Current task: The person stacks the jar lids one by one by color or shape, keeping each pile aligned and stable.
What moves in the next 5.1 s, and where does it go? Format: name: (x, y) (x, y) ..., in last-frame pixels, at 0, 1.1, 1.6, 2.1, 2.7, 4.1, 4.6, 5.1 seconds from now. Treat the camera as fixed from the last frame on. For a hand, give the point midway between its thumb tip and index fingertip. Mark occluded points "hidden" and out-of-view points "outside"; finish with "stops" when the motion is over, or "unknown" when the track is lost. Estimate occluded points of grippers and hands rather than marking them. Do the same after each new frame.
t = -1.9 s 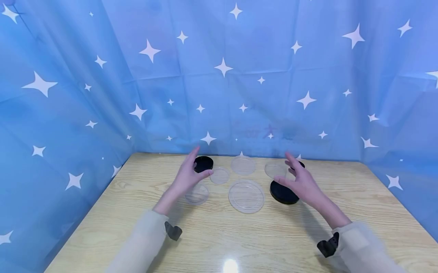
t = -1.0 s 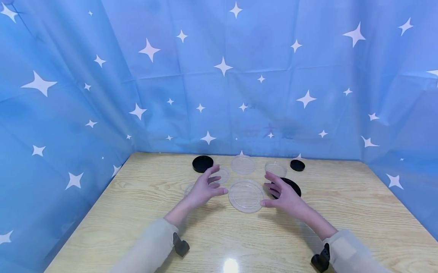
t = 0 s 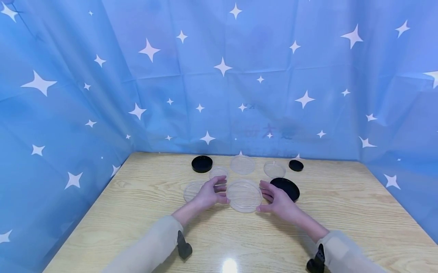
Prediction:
large clear plastic lid: (244, 196) (244, 199) (244, 200) (236, 205) (223, 221) stops
left hand: (233, 189) (235, 198) (233, 199) (224, 206) (211, 222) (208, 223) (210, 201) (224, 166)
right hand: (264, 195) (263, 201) (263, 203) (255, 207) (243, 220) (241, 221) (252, 198) (262, 164)

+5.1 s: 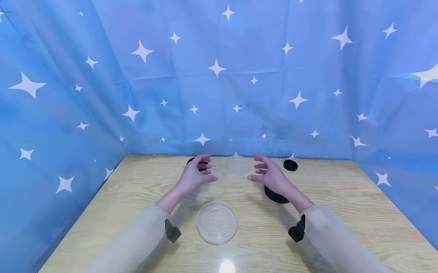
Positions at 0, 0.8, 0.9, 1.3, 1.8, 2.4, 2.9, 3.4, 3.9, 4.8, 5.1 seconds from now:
medium clear plastic lid: (237, 165) (237, 165) (237, 165) (237, 165) (238, 166) (238, 166) (238, 166) (238, 162) (235, 164) (221, 198) (217, 211)
left hand: (219, 167) (231, 158) (232, 158) (234, 159) (235, 163) (235, 166) (235, 166) (235, 162) (230, 164) (215, 201) (210, 212)
right hand: (257, 165) (255, 161) (255, 162) (253, 164) (252, 167) (250, 172) (251, 167) (252, 164) (250, 166) (239, 198) (234, 209)

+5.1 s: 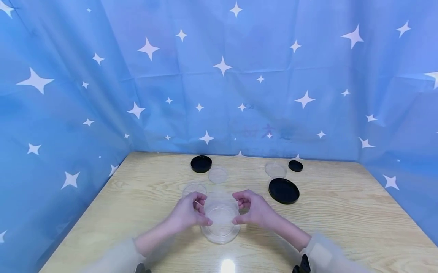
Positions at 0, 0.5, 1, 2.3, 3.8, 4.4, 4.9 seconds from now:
left hand: (214, 211) (212, 219) (211, 221) (203, 208) (188, 194) stops
right hand: (238, 208) (236, 215) (235, 218) (227, 196) (211, 189) stops

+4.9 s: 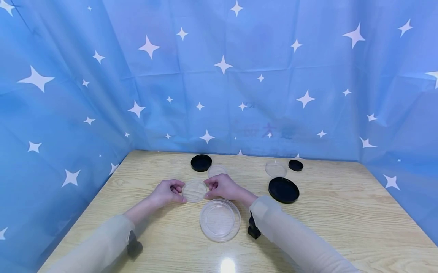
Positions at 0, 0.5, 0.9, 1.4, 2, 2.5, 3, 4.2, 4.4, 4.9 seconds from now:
smaller clear plastic lid: (195, 190) (196, 189) (197, 188) (202, 187) (213, 191) (219, 210) (217, 214) (216, 216) (221, 220) (221, 220)
left hand: (190, 194) (191, 193) (192, 190) (197, 188) (207, 195) (212, 211) (211, 215) (209, 217) (211, 213) (231, 186)
right hand: (209, 189) (209, 188) (211, 187) (217, 186) (229, 193) (236, 209) (233, 213) (232, 213) (236, 206) (261, 183)

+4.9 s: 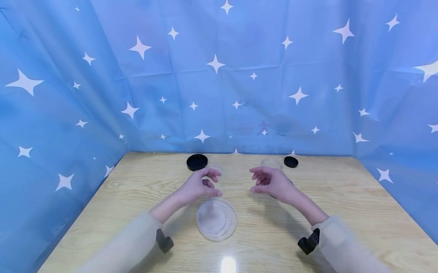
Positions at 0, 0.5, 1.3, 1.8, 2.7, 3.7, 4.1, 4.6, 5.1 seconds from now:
left hand: (226, 185) (249, 158) (263, 159) (267, 161) (267, 163) (267, 164) (268, 163) (268, 161) (263, 159)
right hand: (256, 180) (284, 159) (290, 161) (287, 164) (281, 164) (279, 165) (279, 164) (279, 162) (277, 160)

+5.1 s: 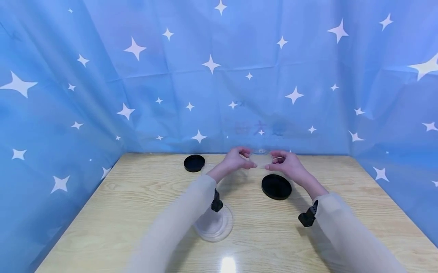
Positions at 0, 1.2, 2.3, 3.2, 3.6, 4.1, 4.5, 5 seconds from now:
small clear plastic lid: (261, 159) (218, 192) (207, 214) stops
left hand: (260, 159) (213, 195) (202, 216) (203, 217) (203, 216) (200, 190) (202, 174) (207, 174)
right hand: (274, 160) (232, 193) (220, 214) (221, 216) (221, 214) (227, 186) (230, 171) (227, 169)

